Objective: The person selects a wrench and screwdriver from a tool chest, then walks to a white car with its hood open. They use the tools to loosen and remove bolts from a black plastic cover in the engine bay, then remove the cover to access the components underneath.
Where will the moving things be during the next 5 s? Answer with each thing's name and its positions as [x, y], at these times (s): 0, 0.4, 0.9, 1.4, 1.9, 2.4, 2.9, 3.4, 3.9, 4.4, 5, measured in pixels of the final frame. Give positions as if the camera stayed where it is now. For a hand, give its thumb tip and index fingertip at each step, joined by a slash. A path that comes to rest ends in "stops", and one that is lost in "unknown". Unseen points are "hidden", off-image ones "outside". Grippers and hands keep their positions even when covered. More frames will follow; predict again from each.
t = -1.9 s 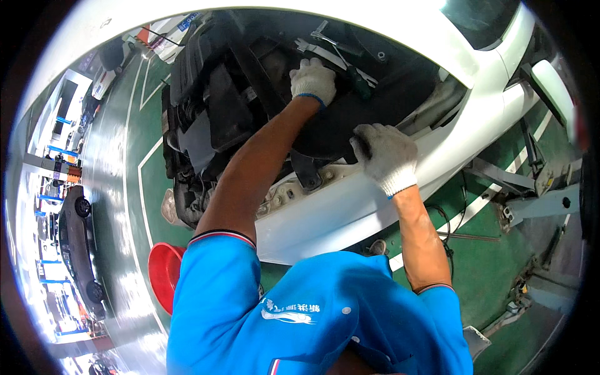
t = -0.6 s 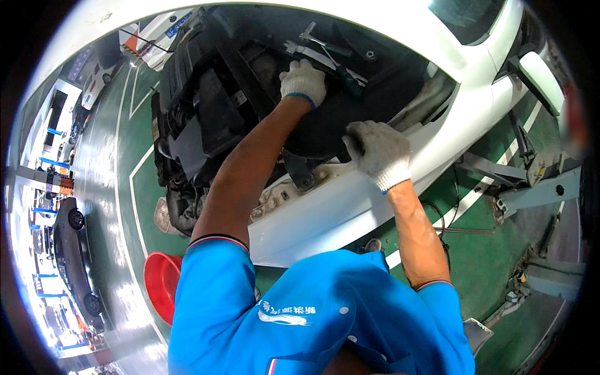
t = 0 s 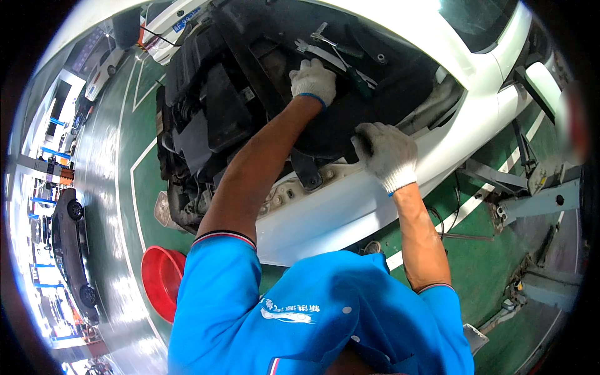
chrome ratchet wrench with dark handle: [336, 45] [336, 45] [336, 45] [336, 45] [336, 45] [336, 45] [336, 45] [342, 40] [369, 82] [367, 110] [351, 114]
left hand: [326, 85]/[325, 80] [328, 86]/[323, 80] [331, 85]/[328, 80] [329, 86]/[326, 80] [331, 83]/[324, 78] [283, 28]/[274, 30] [286, 51]/[278, 46] [293, 86]/[290, 74] [303, 84]/[304, 73] [289, 96]/[293, 83] [287, 92]/[290, 83]
right hand: [357, 137]/[362, 130] [357, 137]/[362, 130] [359, 136]/[364, 128] [359, 136]/[364, 128] [359, 136]/[365, 129] [358, 137]/[364, 128] [362, 117]/[366, 106] [339, 40]/[343, 32] [371, 86]/[376, 70] [375, 119]/[383, 104] [364, 126]/[367, 107]

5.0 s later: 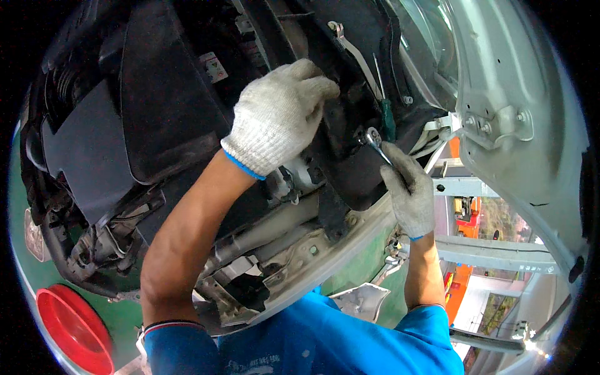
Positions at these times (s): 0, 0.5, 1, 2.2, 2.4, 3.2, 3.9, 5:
chrome ratchet wrench with dark handle: [386, 158] [373, 163] [389, 151] [369, 147] [389, 142] [372, 151] [392, 145] [391, 141]
left hand: [317, 99]/[330, 89] [376, 129]/[373, 121] [382, 124]/[369, 119] [379, 121]/[366, 115] [382, 123]/[365, 119] [379, 120]/[359, 114] [386, 128]/[366, 124] [384, 125]/[363, 124]
right hand: [386, 169]/[387, 146] [367, 170]/[374, 146] [384, 158]/[385, 135] [360, 154]/[373, 145] [381, 149]/[396, 142] [365, 173]/[380, 161] [392, 167]/[400, 150] [388, 164]/[394, 148]

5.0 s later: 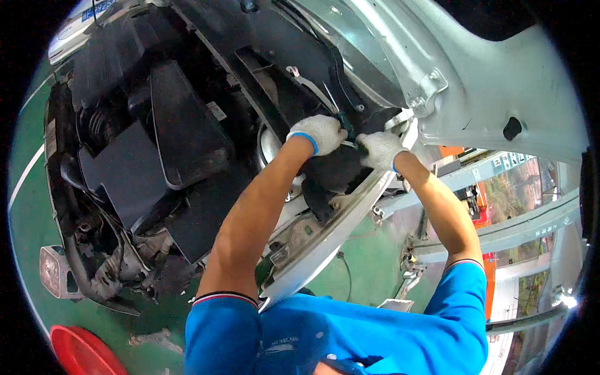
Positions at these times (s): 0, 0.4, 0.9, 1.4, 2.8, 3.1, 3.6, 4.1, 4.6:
chrome ratchet wrench with dark handle: [353, 145] [353, 146] [354, 145] [355, 146] [338, 156] [352, 145] stops
left hand: [345, 135]/[331, 140] [344, 135]/[331, 138] [345, 137]/[330, 139] [345, 133]/[330, 136] [340, 127]/[326, 131] [343, 132]/[331, 130] [326, 151]/[333, 129] stops
right hand: [358, 166]/[361, 152] [359, 161]/[360, 145] [359, 162]/[364, 150] [358, 168]/[366, 153] [345, 187]/[341, 167] [365, 164]/[357, 144] [367, 153]/[368, 141] [365, 159]/[366, 146] [364, 153]/[363, 143]

